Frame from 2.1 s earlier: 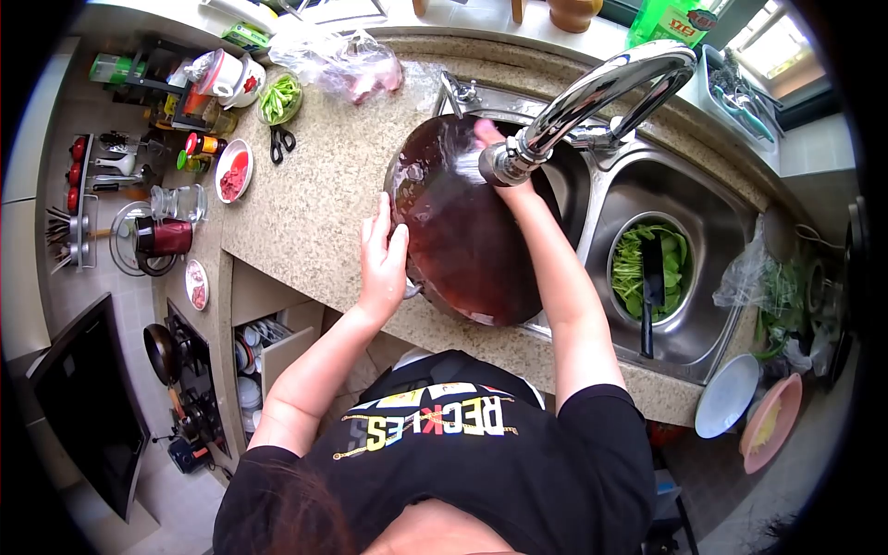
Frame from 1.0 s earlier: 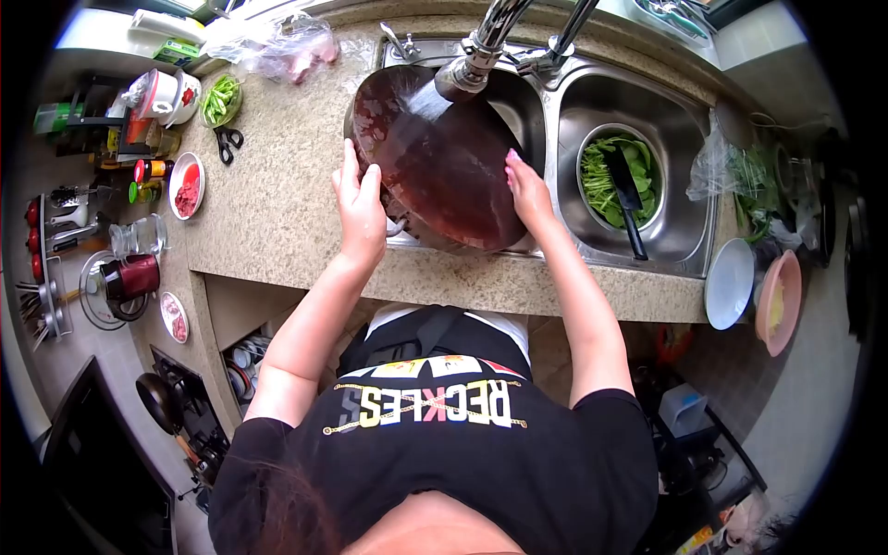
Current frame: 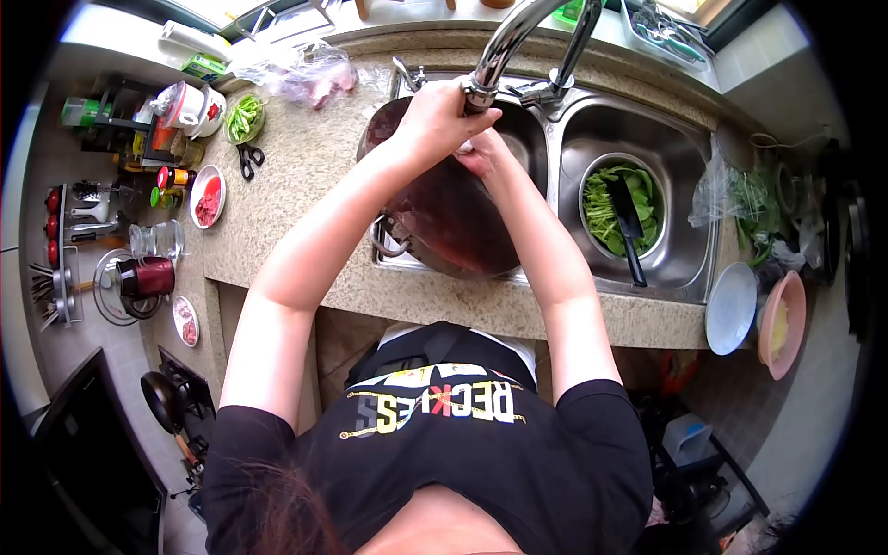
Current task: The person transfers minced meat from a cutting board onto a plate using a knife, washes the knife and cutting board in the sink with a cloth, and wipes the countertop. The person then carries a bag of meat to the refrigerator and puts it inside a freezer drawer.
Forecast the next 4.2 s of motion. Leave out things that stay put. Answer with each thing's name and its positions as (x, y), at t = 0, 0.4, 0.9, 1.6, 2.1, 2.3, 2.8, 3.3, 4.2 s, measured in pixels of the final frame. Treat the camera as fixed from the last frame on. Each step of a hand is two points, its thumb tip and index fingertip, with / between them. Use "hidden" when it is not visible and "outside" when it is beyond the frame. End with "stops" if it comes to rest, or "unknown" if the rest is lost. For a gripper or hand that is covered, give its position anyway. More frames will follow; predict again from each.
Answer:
pink and white cloth: (466, 146) (488, 156) (508, 166) (494, 120) (457, 118) (443, 117) (381, 142) (422, 104) (415, 191)
curved chrome faucet spout: (511, 31) (495, 43) (495, 47) (504, 35) (511, 35) stops
left hand: (500, 120)/(474, 110) (493, 126)/(482, 123) (498, 126)/(489, 119) (491, 120)/(483, 110) (500, 117)/(479, 112) (387, 162)/(371, 148) (368, 229)/(372, 248) (382, 220)/(386, 237) (389, 222)/(391, 235)
right hand: (452, 105)/(440, 106) (407, 145)/(415, 119) (504, 166)/(503, 163) (489, 124)/(489, 118) (460, 116)/(453, 115) (437, 124)/(437, 111) (375, 165)/(373, 153) (417, 113)/(413, 103) (420, 227)/(412, 210)

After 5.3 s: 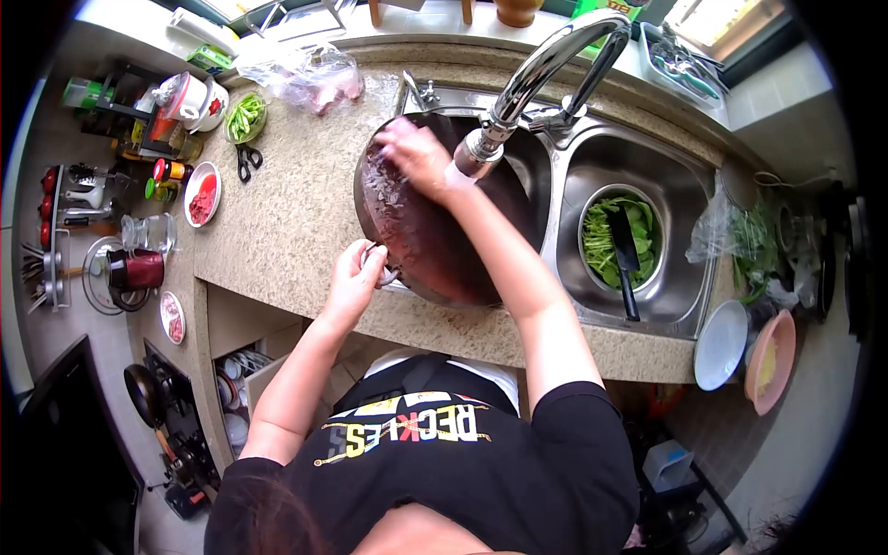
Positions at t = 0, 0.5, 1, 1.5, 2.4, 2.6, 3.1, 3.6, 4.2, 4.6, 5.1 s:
pink and white cloth: (397, 133) (492, 190) (391, 133) hidden hidden hidden (360, 173) (364, 188) (369, 206) (507, 227) hidden
right hand: (390, 154)/(381, 139) (480, 204)/(484, 185) (392, 143)/(381, 133) (476, 151)/(479, 148) (458, 192)/(459, 183) (499, 169)/(505, 170) (366, 185)/(359, 172) (497, 156)/(504, 158) (371, 223)/(365, 203) (508, 235)/(506, 220) (478, 155)/(477, 148)

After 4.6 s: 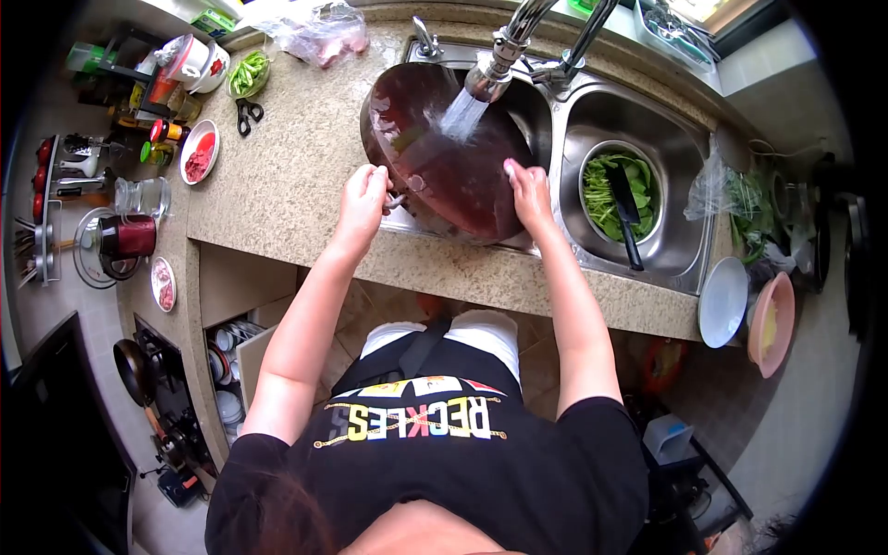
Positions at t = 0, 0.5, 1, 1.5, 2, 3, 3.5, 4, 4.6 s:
round dark wooden cutting board: (447, 153) (454, 140) (457, 138) (450, 148) (450, 155) (450, 141) (452, 136) (445, 144) (445, 155)
pink and white cloth: (511, 169) hidden hidden hidden (393, 87) (391, 73) (390, 67) (406, 104) (429, 162)
right hand: (512, 176)/(509, 162) (481, 102)/(480, 97) (470, 88)/(466, 81) (507, 142)/(513, 140) (369, 106)/(388, 88) (479, 100)/(482, 90) (398, 80)/(386, 69) (471, 94)/(476, 89) (435, 195)/(425, 172)

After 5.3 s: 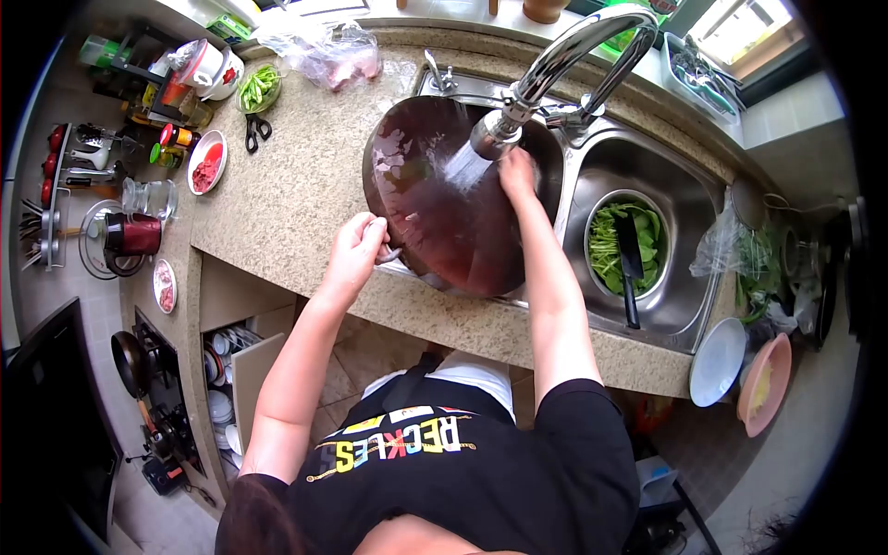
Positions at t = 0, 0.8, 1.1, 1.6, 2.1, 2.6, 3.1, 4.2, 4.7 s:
pink and white cloth: hidden hidden hidden (395, 102) (396, 134) (398, 176) (524, 201) hidden (520, 130)
right hand: (503, 154)/(505, 145) (527, 179)/(526, 180) (492, 146)/(493, 148) (409, 114)/(396, 99) (489, 138)/(494, 140) (395, 205)/(392, 183) (524, 210)/(522, 192) (521, 191)/(523, 182) (520, 99)/(523, 87)

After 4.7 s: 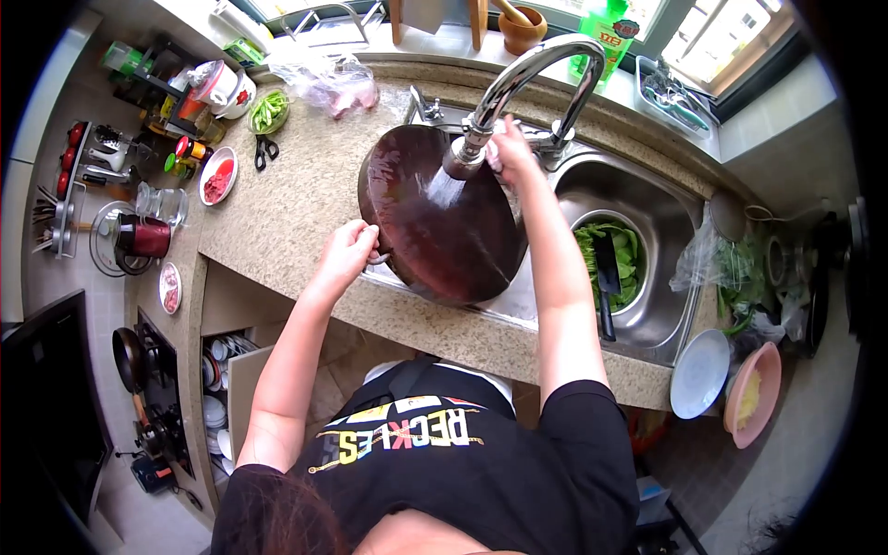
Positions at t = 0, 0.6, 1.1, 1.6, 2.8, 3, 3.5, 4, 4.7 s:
pink and white cloth: (495, 155) (509, 189) (508, 194) (515, 212) (299, 271) (296, 217) (370, 163) (286, 220) (254, 173)
black-handled scissors: (264, 150) (264, 150) (264, 150) (264, 150) (264, 150) (264, 150) (264, 150) (259, 142) (238, 223)
left hand: (376, 227)/(376, 242) (374, 235)/(365, 247) (371, 242)/(362, 249) (365, 237)/(344, 215) (251, 317)/(256, 311) (246, 296)/(251, 291) (254, 205)/(253, 200) (259, 157)/(247, 154) (228, 244)/(227, 231)
right hand: (493, 127)/(498, 116) (509, 165)/(508, 163) (516, 165)/(517, 172) (507, 196)/(516, 184) (287, 278)/(293, 249) (292, 224)/(288, 205) (359, 173)/(365, 152) (275, 230)/(269, 213) (245, 184)/(238, 170)

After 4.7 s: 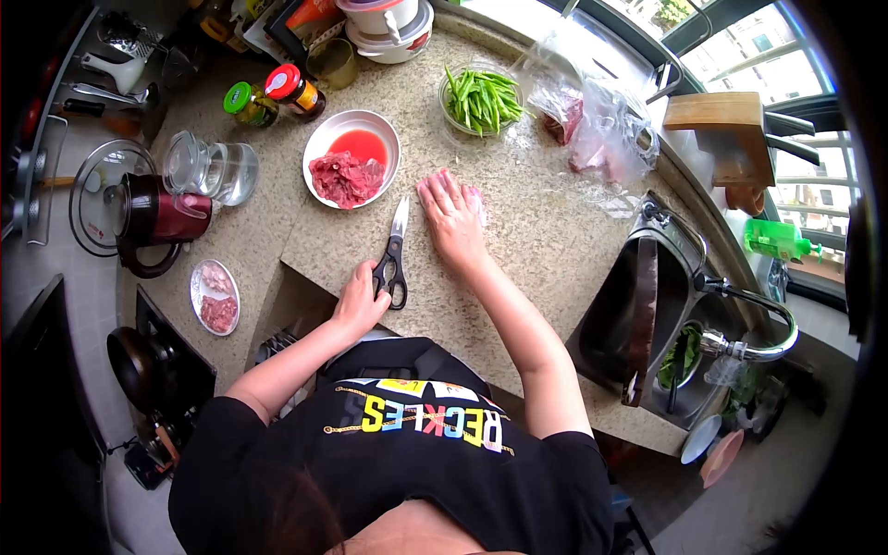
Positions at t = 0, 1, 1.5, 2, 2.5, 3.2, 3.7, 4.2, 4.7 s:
pink and white cloth: (458, 203) (618, 269) (597, 284) hidden hidden (626, 322) (599, 272) (567, 129) (611, 289)
black-handled scissors: (393, 257) (391, 260) (406, 289) (406, 289) (406, 289) (406, 289) (406, 289) hidden hidden
clear plastic bag of meat: (597, 128) (597, 128) (597, 128) (590, 121) (593, 115) (519, 158) (450, 218) (433, 240) (445, 244)
left hand: (382, 293)/(373, 265) (383, 294)/(369, 259) (556, 162)/(536, 139) (595, 105)/(557, 79) (593, 91)/(573, 63) (569, 190)/(579, 169) (505, 251)/(515, 226) (470, 262)/(478, 239) (477, 269)/(489, 253)
right hand: (437, 214)/(427, 184) (609, 270)/(620, 266) (593, 294)/(607, 282) (592, 158)/(671, 154) (622, 137)/(623, 123) (586, 220)/(629, 196) (572, 284)/(589, 269) (555, 153)/(562, 129) (596, 297)/(609, 290)

